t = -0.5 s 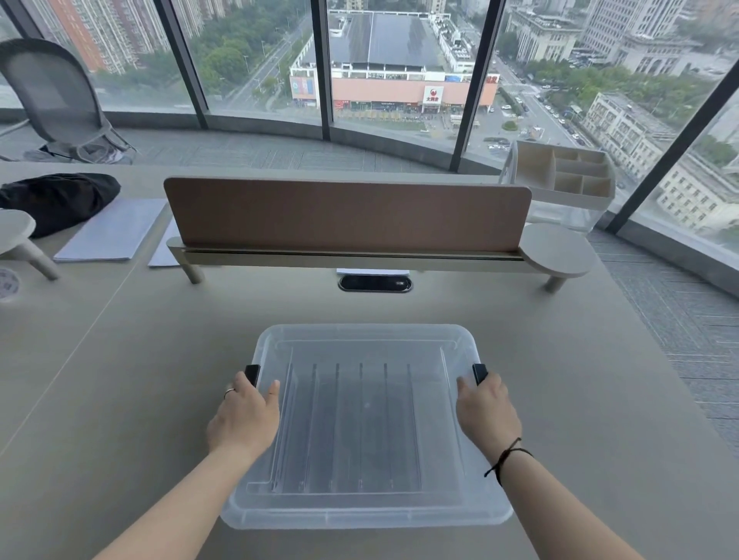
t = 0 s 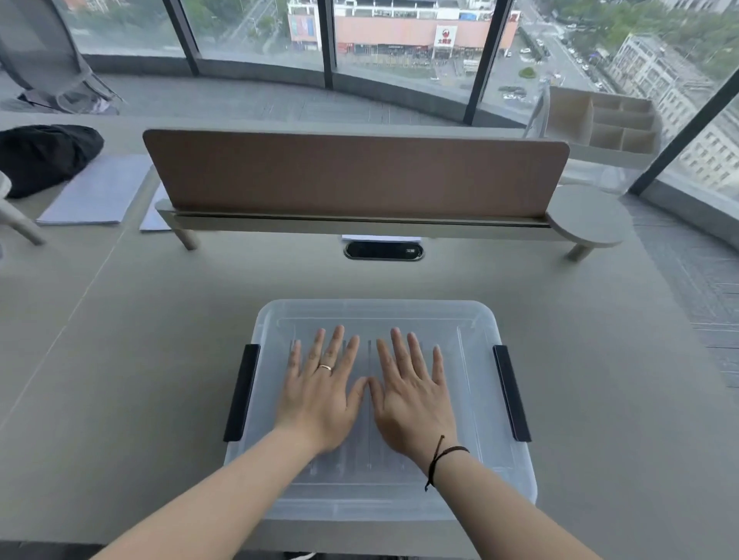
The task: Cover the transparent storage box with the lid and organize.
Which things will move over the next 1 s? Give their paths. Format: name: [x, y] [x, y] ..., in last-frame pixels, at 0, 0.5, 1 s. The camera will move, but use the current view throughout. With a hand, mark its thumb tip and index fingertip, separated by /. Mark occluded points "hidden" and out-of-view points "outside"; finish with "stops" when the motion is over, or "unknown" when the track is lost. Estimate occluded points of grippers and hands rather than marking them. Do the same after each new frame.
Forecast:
left hand: [364, 376]/[351, 333] [363, 379]/[355, 336] [356, 402]/[346, 352]
right hand: [376, 376]/[384, 336] [371, 378]/[379, 336] [376, 396]/[383, 348]

